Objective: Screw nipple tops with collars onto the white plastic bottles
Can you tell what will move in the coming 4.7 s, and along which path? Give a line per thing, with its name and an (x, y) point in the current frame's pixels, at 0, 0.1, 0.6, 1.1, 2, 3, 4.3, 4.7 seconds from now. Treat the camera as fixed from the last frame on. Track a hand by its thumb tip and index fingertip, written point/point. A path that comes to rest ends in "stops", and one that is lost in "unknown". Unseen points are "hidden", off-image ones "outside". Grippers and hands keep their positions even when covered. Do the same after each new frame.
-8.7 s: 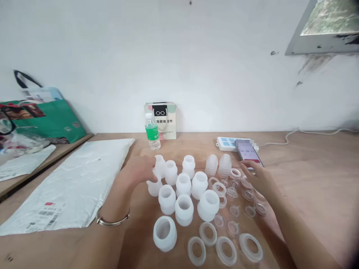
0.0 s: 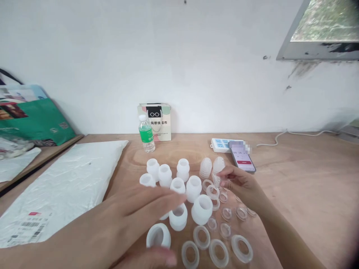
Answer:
clear silicone nipple: (217, 180) (208, 183) (179, 176) (180, 179) (185, 180) (194, 179) (185, 179) (188, 181)
translucent collar ring: (213, 192) (213, 192) (213, 192) (208, 189) (198, 182) (196, 180) (184, 180) (186, 183)
right hand: (218, 181)/(218, 177) (210, 181)/(210, 177) (209, 180)/(211, 179) (215, 194)/(214, 193) (194, 183)/(200, 175) (192, 182)/(190, 167) (193, 178)/(205, 172) (193, 177)/(204, 169)

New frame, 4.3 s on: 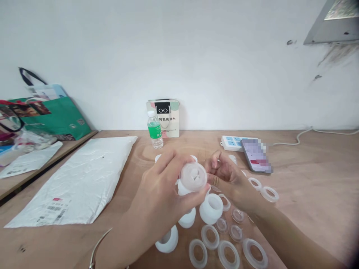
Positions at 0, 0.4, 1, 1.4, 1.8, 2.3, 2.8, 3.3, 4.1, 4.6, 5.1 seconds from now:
white plastic bottle: (172, 176) (172, 176) (172, 176) (172, 176) (172, 176) (174, 176) (199, 170) (222, 165) (229, 170) stops
clear silicone nipple: (195, 176) (197, 179) (162, 146) (171, 154) (171, 159) (173, 159) (160, 153) (177, 158) (183, 161) (186, 159) (182, 157)
translucent collar ring: (194, 177) (196, 180) (162, 152) (169, 159) (171, 164) (173, 164) (172, 157) (189, 159) (195, 164) (199, 162) (194, 162)
left hand: (202, 182)/(196, 167) (199, 188)/(200, 174) (172, 154)/(168, 147) (173, 163)/(175, 158) (173, 169)/(178, 160) (172, 169)/(176, 161) (180, 169)/(175, 147) (200, 175)/(187, 154) (197, 185)/(196, 145) (195, 174)/(195, 152) (195, 179)/(194, 147)
right hand: (203, 176)/(217, 170) (203, 175)/(216, 167) (219, 155)/(223, 156) (218, 153)/(221, 158) (217, 155)/(220, 160) (216, 157)/(219, 162) (200, 180)/(202, 156) (221, 174)/(220, 158) (224, 182)/(221, 161) (222, 181)/(220, 160) (215, 181)/(215, 159)

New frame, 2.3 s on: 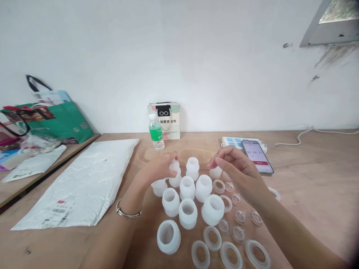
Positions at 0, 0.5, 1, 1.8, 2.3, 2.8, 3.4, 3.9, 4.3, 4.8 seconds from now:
white plastic bottle: (175, 177) (199, 170) (220, 165) (227, 170) (225, 169) (224, 171) (217, 179) (204, 148) (179, 160) (175, 153)
clear silicone nipple: (174, 161) (162, 155) (178, 159) (184, 162) (186, 160) (183, 158) (176, 163) (162, 144) (174, 147) (174, 146)
translucent collar ring: (174, 165) (173, 159) (190, 160) (196, 165) (198, 163) (194, 163) (189, 166) (173, 145) (175, 151) (174, 151)
left hand: (174, 171)/(177, 163) (181, 170)/(176, 149) (201, 175)/(188, 156) (198, 185)/(196, 147) (195, 175)/(195, 153) (195, 179)/(194, 148) (196, 178)/(188, 168) (176, 152)/(172, 140) (177, 153)/(174, 148) (184, 157)/(181, 150)
right hand: (216, 158)/(219, 163) (201, 181)/(202, 157) (221, 174)/(220, 159) (224, 182)/(221, 162) (222, 181)/(220, 161) (215, 181)/(215, 160) (210, 190)/(212, 164) (224, 168)/(224, 144) (230, 153)/(227, 151) (235, 180)/(232, 183)

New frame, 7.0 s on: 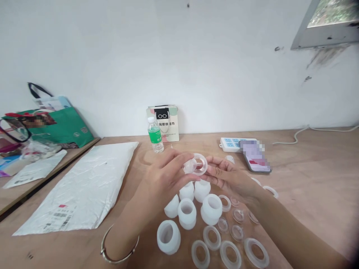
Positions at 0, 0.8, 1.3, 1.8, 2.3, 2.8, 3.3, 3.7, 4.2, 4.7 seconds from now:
white plastic bottle: (211, 209) (211, 209) (211, 209) (211, 209) (211, 209) (211, 209) (211, 209) (213, 213) (207, 179) (226, 182)
clear silicone nipple: (191, 166) (197, 169) (199, 172) (199, 178) (202, 187) (200, 175) (211, 199) (194, 190) (161, 173) (172, 179)
translucent collar ring: (199, 164) (200, 168) (200, 172) (197, 179) (200, 189) (195, 177) (211, 204) (213, 206) (176, 172) (188, 179)
left hand: (196, 176)/(196, 160) (202, 180)/(202, 161) (201, 183)/(203, 162) (199, 186)/(199, 175) (201, 199)/(201, 184) (196, 190)/(195, 172) (212, 215)/(220, 200) (212, 214)/(219, 204) (185, 184)/(185, 162) (198, 198)/(200, 169)
right hand: (207, 166)/(202, 165) (206, 165)/(201, 165) (202, 178)/(198, 172) (197, 177)/(201, 174) (199, 176)/(205, 178) (205, 172)/(207, 175) (235, 157)/(232, 155) (225, 164)/(221, 163) (225, 185)/(210, 160) (233, 195)/(221, 172)

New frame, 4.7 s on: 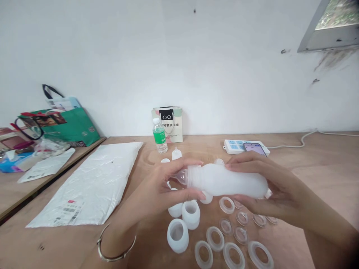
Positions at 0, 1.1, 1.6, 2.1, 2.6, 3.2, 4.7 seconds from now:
white plastic bottle: (231, 182) (230, 167) (221, 171) (219, 184) (219, 168) (219, 183) (221, 169)
clear silicone nipple: (181, 176) (189, 161) (181, 166) (180, 166) (179, 166) hidden (178, 155)
translucent collar ring: (194, 178) (201, 163) (192, 168) (186, 178) (190, 168) (181, 177) (190, 159)
left hand: (203, 196)/(205, 168) (201, 174)/(196, 154) (196, 174)/(197, 158) (193, 165)/(194, 183) (195, 174)/(194, 158) (186, 158)/(183, 184) (193, 165)/(187, 148)
right hand: (237, 195)/(226, 172) (231, 172)/(223, 158) (220, 181)/(217, 160) (223, 189)/(218, 190) (223, 163)/(220, 162) (224, 195)/(222, 201) (213, 176)/(222, 160)

